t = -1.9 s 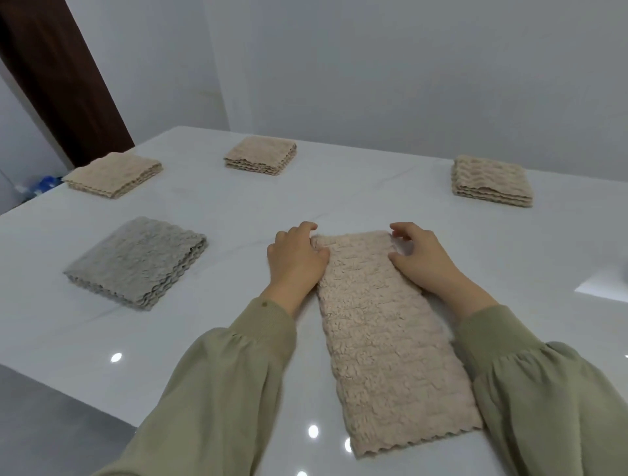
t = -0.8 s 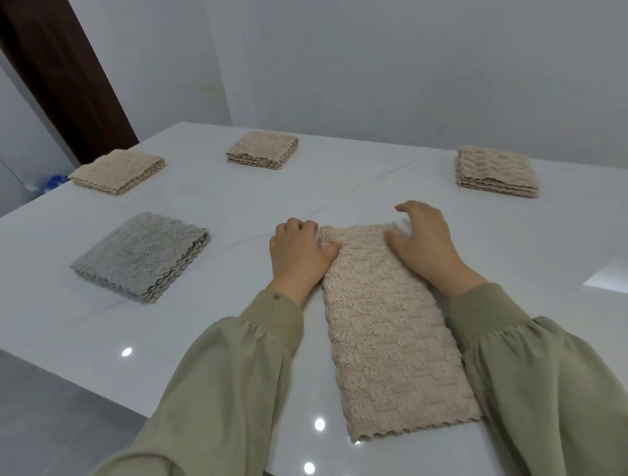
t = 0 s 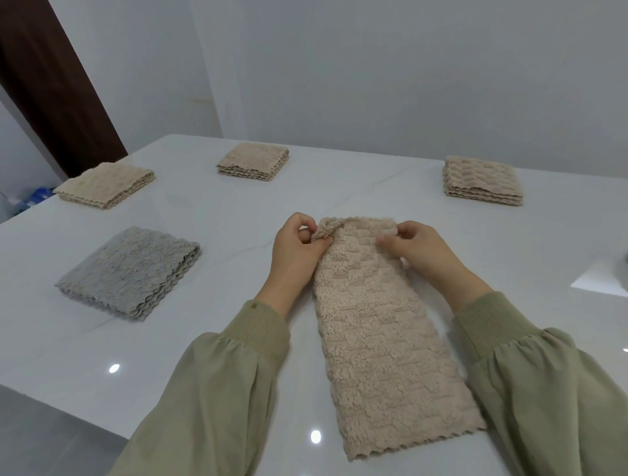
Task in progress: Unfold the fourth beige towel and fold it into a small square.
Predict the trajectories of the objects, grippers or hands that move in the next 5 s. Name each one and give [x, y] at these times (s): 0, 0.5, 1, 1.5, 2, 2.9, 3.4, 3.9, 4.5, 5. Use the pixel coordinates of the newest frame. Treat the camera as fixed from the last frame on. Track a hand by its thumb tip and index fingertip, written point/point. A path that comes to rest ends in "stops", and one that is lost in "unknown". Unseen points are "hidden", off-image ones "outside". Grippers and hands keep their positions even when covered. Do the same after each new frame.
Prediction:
beige textured towel: [381, 329] [377, 323] [361, 260] [363, 279] [366, 290] [359, 288] [356, 287] [355, 289] [365, 288] [362, 284]
left hand: [328, 238]/[317, 235] [332, 234]/[331, 239] [304, 217]/[320, 210] [326, 272]/[324, 261] [331, 306]/[334, 287] [323, 238]/[320, 243] [318, 242]/[318, 235] [343, 277]/[337, 248] [335, 249]/[320, 243] [317, 267]/[299, 255]
right hand: [373, 236]/[382, 238] [384, 231]/[387, 234] [405, 205]/[386, 198] [405, 268]/[399, 264] [413, 298]/[403, 290] [347, 279]/[356, 244] [365, 264]/[366, 236] [367, 276]/[371, 247] [384, 250]/[385, 252] [400, 274]/[412, 260]

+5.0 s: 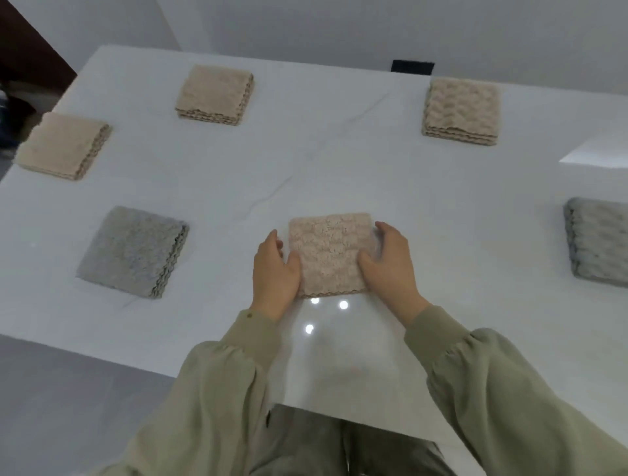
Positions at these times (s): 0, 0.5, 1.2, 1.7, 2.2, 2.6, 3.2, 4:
beige textured towel: [332, 255] [347, 272] [425, 300] [429, 308] [427, 308] [423, 298] [418, 288] [423, 285]
left hand: [292, 246]/[277, 229] [313, 265]/[311, 268] [434, 301]/[430, 299] [444, 262]/[435, 245] [435, 277]/[426, 254] [418, 276]/[408, 255] [449, 343]/[405, 337] [456, 330]/[402, 318]
right hand: [364, 247]/[377, 227] [385, 275]/[392, 282] [510, 321]/[512, 328] [513, 290]/[513, 264] [506, 302]/[509, 274] [459, 311]/[453, 267] [454, 263]/[428, 250] [460, 261]/[437, 240]

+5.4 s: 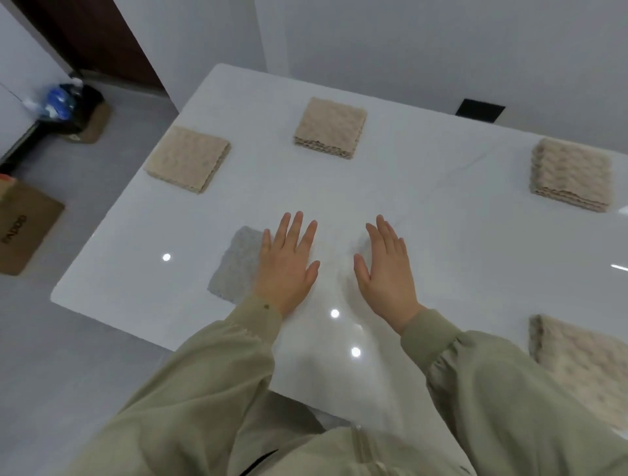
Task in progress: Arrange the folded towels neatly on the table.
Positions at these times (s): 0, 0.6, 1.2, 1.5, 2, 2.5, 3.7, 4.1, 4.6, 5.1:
gray folded towel: [247, 267] [261, 272] [272, 270] [272, 268] [269, 265] [265, 265] [271, 267] [284, 265] stops
left hand: [315, 255]/[309, 218] [229, 244]/[232, 224] [247, 244]/[247, 223] [246, 238]/[245, 219] [247, 241]/[252, 221] [229, 246]/[226, 225] [241, 281]/[219, 276] [205, 267]/[185, 236] [77, 255]/[64, 209] [108, 196]/[107, 159]
right hand: [359, 253]/[368, 224] [281, 268]/[297, 248] [297, 257]/[317, 241] [300, 260]/[320, 242] [296, 257]/[318, 241] [314, 254]/[323, 235] [259, 226]/[252, 224] [228, 227]/[237, 208] [99, 233]/[140, 205] [133, 182]/[164, 163]

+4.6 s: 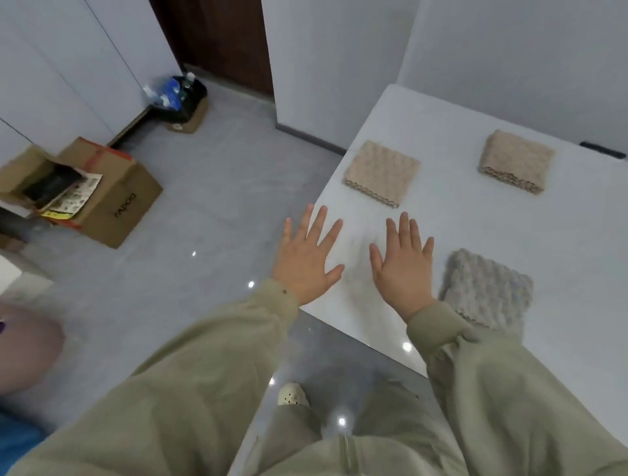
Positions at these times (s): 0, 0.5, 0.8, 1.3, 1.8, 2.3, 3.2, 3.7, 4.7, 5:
left hand: [343, 260]/[338, 215] [348, 205]/[348, 169] [354, 167]/[349, 149] [372, 137]/[368, 132] [368, 144]/[365, 136] [369, 151]/[367, 140] [312, 129]/[324, 105] [320, 118]/[341, 99] [407, 148]/[422, 155] [403, 154]/[420, 162]
right hand: [374, 243]/[392, 219] [377, 195]/[399, 180] [405, 174]/[419, 169] [413, 161]/[423, 155] [413, 162]/[423, 156] [405, 159]/[417, 155] [322, 137]/[349, 132] [337, 137]/[366, 137] [386, 185]/[400, 204] [388, 179]/[401, 202]

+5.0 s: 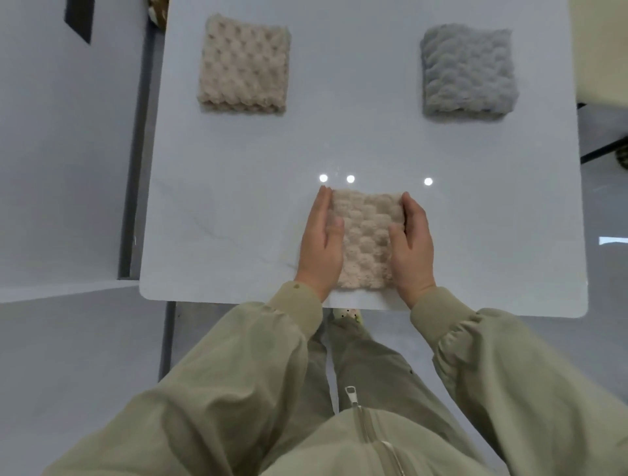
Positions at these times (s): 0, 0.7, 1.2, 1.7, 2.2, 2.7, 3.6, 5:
beige folded towel: [367, 239] [381, 288] stops
beige folded towel: [244, 66] [244, 66] [244, 66] [244, 66] [250, 70] [244, 66] [231, 50] [231, 50]
left hand: [334, 217]/[325, 190] [324, 226]/[319, 186] [262, 177]/[247, 129] [202, 106]/[191, 65] [198, 31]/[201, 21] [200, 34]/[200, 21] [209, 82]/[223, 38] [261, 3]/[290, 3]
right hand: [391, 223]/[403, 196] [376, 221]/[393, 183] [296, 164]/[310, 121] [248, 117]/[273, 80] [273, 38]/[289, 28] [262, 31]/[277, 22] [245, 84]/[275, 53] [250, 109]/[277, 132]

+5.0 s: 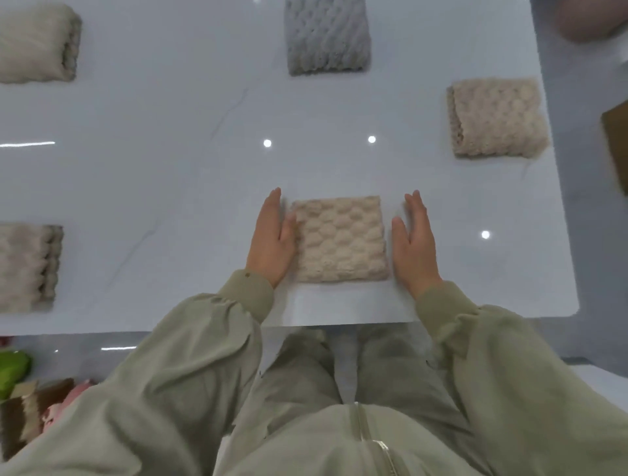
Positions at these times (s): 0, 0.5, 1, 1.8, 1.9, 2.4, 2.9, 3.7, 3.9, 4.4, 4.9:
beige folded towel: [27, 267] [27, 267] [27, 267] [27, 267] [27, 267] [27, 267] [27, 267] [36, 243] [40, 239] [35, 244] [40, 245]
left hand: [291, 213]/[277, 189] [295, 221]/[287, 196] [299, 223]/[291, 199] [311, 234]/[303, 195] [292, 240]/[282, 200] [148, 247]/[127, 204] [10, 239]/[9, 202] outside outside outside outside
right hand: [398, 218]/[411, 193] [365, 220]/[374, 197] [363, 224]/[377, 198] [347, 230]/[359, 190] [325, 235]/[336, 190] [186, 238]/[197, 196] [59, 247]/[89, 217] [13, 238]/[43, 210] [32, 227]/[59, 203] [19, 233]/[44, 206] [3, 242]/[33, 207]

